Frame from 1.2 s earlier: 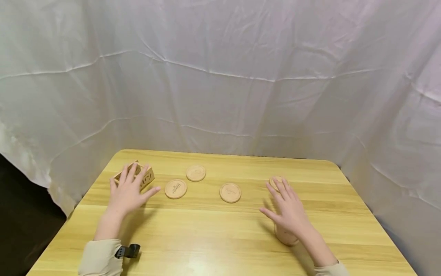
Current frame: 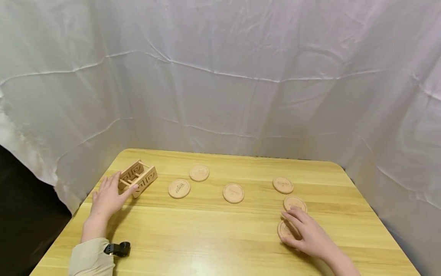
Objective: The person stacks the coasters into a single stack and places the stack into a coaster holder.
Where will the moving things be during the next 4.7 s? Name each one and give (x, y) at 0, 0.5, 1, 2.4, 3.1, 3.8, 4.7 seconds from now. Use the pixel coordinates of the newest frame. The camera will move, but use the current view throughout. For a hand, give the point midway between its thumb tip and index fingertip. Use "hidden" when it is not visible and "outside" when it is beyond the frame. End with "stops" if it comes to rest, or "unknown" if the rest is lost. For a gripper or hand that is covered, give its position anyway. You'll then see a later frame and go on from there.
round wooden coaster: (289, 233) (290, 233) (288, 232) (266, 215) (253, 204) (241, 195) (234, 191)
left hand: (129, 177) (130, 177) (132, 179) (138, 175) unknown
right hand: (282, 225) (285, 231) (283, 230) (262, 214) (248, 203) (237, 195) (231, 191)

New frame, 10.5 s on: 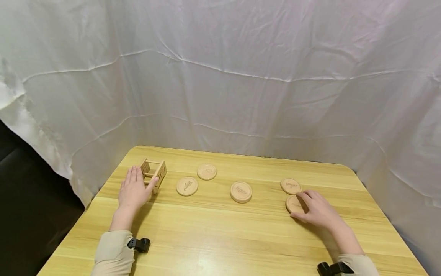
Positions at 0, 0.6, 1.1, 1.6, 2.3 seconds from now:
round wooden coaster: (298, 205) (285, 200) (274, 195) (264, 192) (251, 190)
right hand: (294, 204) (283, 198) (272, 194) (261, 192) (249, 190)

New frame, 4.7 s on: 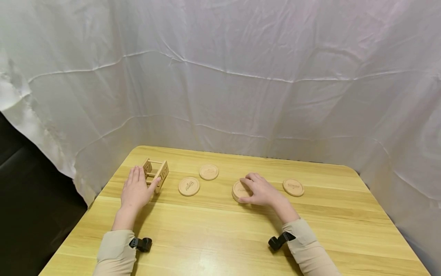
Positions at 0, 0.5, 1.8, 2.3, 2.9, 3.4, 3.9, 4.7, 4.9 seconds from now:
right hand: (241, 189) (241, 189) (265, 187) (278, 183) (291, 182) (294, 185) (294, 185) (292, 187) (290, 187)

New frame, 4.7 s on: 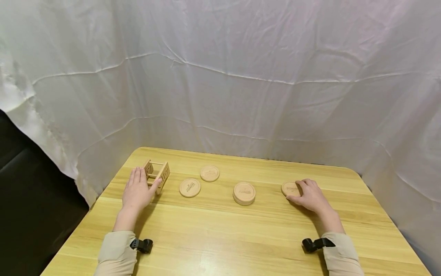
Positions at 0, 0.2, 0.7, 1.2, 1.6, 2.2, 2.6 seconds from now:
round wooden coaster: (291, 190) (289, 190) (282, 190) (274, 190) (269, 190) (261, 190) (255, 189)
right hand: (293, 189) (291, 189) (284, 188) (275, 188) (269, 188) (262, 189) (256, 188)

